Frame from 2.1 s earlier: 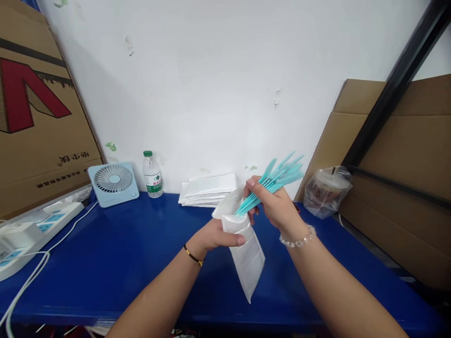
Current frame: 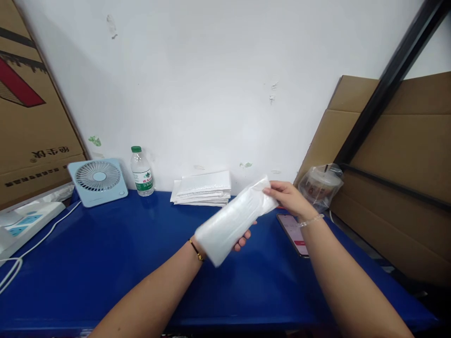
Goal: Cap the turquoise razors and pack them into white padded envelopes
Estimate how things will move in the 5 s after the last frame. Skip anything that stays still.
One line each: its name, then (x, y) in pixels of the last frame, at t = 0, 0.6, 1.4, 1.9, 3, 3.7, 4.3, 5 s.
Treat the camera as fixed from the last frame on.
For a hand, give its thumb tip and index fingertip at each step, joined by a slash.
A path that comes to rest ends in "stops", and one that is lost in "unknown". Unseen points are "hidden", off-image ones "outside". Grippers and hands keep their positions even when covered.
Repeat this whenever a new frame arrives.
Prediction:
white padded envelope: (234, 222) (253, 201) stops
white padded envelope: (203, 182) (203, 182) (202, 204) (204, 198) (203, 183) (148, 211) (134, 232) (134, 232)
bunch of turquoise razors: hidden hidden hidden (233, 227) (217, 227) (230, 231) (230, 229) (237, 237)
left hand: (242, 217)/(252, 224) (231, 212)/(235, 215) (190, 191)/(200, 193) (216, 197)/(209, 187) (216, 199)/(206, 174) (176, 213)/(167, 188) (216, 225)/(212, 218) (233, 246)/(236, 233)
right hand: (266, 192)/(260, 192) (269, 196)/(271, 196) (233, 213)/(230, 209) (226, 239)/(225, 211) (225, 236)/(220, 218) (248, 216)/(246, 213) (268, 230)/(262, 230) (253, 251)/(245, 231)

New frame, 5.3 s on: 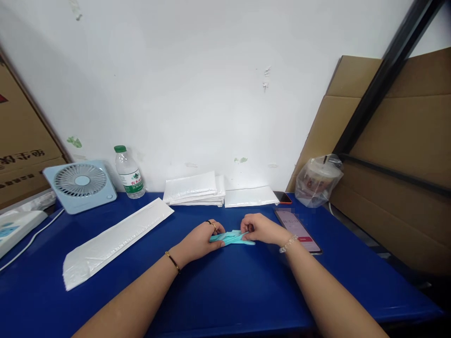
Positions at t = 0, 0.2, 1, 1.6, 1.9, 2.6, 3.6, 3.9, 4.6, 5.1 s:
bunch of turquoise razors: (230, 238) (226, 236) (223, 238) (222, 240) (222, 240) (222, 240) (222, 240) (222, 240) (217, 222) (221, 225)
left hand: (225, 245)/(226, 235) (224, 238)/(225, 235) (219, 234)/(217, 232) (211, 221)/(210, 224) (217, 227)/(215, 224) (212, 221)/(211, 216) (213, 220)/(212, 224) (216, 223)/(215, 222) (210, 222)/(211, 222) (219, 232)/(217, 234)
right hand: (244, 240)/(243, 236) (241, 232)/(243, 231) (237, 226)/(236, 226) (243, 216)/(242, 219) (238, 225)/(238, 226) (248, 216)/(248, 219) (244, 219)/(244, 219) (241, 233)/(243, 232) (246, 223)/(245, 223) (239, 233)/(241, 233)

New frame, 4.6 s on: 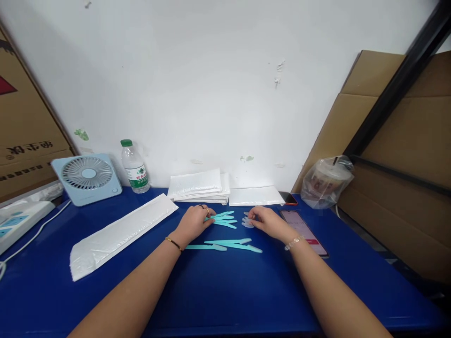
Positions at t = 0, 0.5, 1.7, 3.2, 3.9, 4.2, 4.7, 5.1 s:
left hand: (215, 219)/(215, 220) (224, 230)/(222, 232) (222, 224)/(220, 225) (217, 215)/(217, 224) (222, 225)/(221, 229) (224, 225)/(226, 230) (218, 223)/(218, 221) (219, 218)/(218, 220)
right hand: (251, 222)/(250, 222) (244, 232)/(246, 232) (245, 227)/(248, 229) (246, 209)/(246, 215) (237, 214)/(238, 220) (234, 223)/(237, 228) (264, 226)/(257, 226) (258, 231)/(256, 231)

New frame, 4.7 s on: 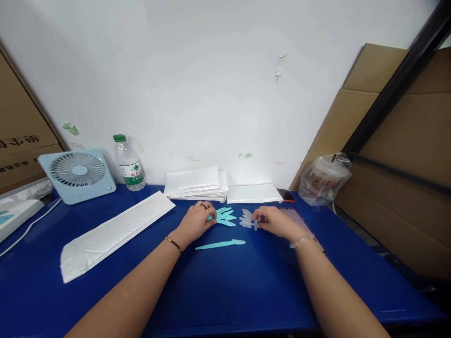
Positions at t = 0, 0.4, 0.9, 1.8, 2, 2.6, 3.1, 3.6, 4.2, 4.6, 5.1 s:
bunch of turquoise razors: (222, 217) (223, 216) (224, 217) (222, 216) (222, 216) (223, 216) (222, 216) (222, 217) (222, 229) (222, 232) (222, 237)
right hand: (262, 224)/(255, 223) (257, 228)/(255, 229) (242, 223)/(240, 224) (249, 227)/(246, 227) (249, 229)/(247, 230) (247, 213)/(248, 214) (246, 221)/(249, 223) (245, 207)/(248, 212) (244, 220)/(244, 220) (241, 228)/(243, 228) (251, 215)/(249, 217)

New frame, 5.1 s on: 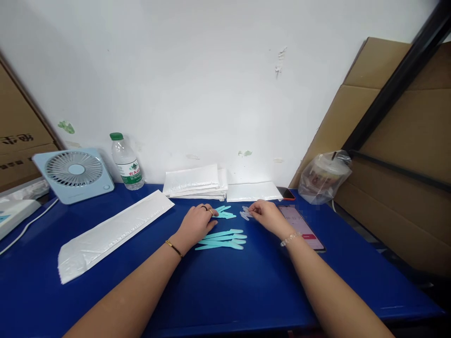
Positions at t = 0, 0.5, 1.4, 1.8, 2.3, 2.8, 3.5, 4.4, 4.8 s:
left hand: (217, 223)/(218, 219) (216, 219)/(213, 223) (212, 217)/(213, 215) (211, 218)/(211, 219) (210, 218)/(211, 221) (211, 218)/(211, 222) (211, 217)/(212, 215) (210, 218)/(209, 220) (210, 218)/(209, 220)
right hand: (251, 214)/(249, 216) (246, 220)/(244, 220) (254, 211)/(252, 213) (246, 217)/(245, 217) (242, 219)/(241, 220) (241, 220)/(240, 221) (257, 206)/(255, 208) (242, 218)/(241, 219) (244, 219)/(242, 221)

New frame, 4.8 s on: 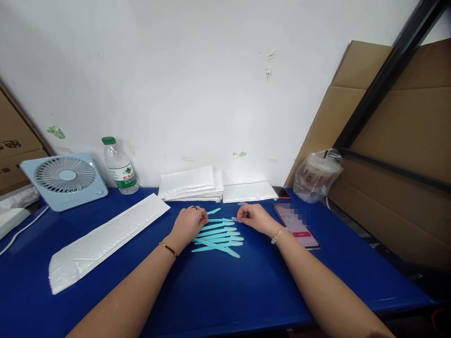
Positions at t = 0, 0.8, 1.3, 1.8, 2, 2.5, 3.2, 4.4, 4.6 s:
white padded envelope: (109, 241) (109, 241) (109, 241) (109, 241) (109, 241) (109, 241) (109, 241) (157, 211) (168, 220)
bunch of turquoise razors: (218, 237) (218, 237) (218, 237) (218, 237) (221, 236) (220, 236) (221, 235) (239, 204) (240, 203)
clear plastic razor caps: (235, 219) (243, 203) (230, 216) hidden hidden hidden hidden hidden hidden
left hand: (207, 219)/(205, 222) (207, 217)/(206, 214) (207, 218)/(208, 220) (217, 229)/(215, 215) (218, 256)/(218, 221) (216, 241)/(216, 236) (213, 234)/(215, 231) (138, 214)/(91, 206) (160, 210)/(120, 191)
right hand: (240, 220)/(238, 221) (248, 206)/(243, 205) (235, 215)/(232, 216) (227, 221)/(224, 218) (228, 249)/(223, 219) (227, 242)/(223, 233) (225, 239)/(221, 226) (245, 214)/(246, 216) (243, 214)/(243, 215)

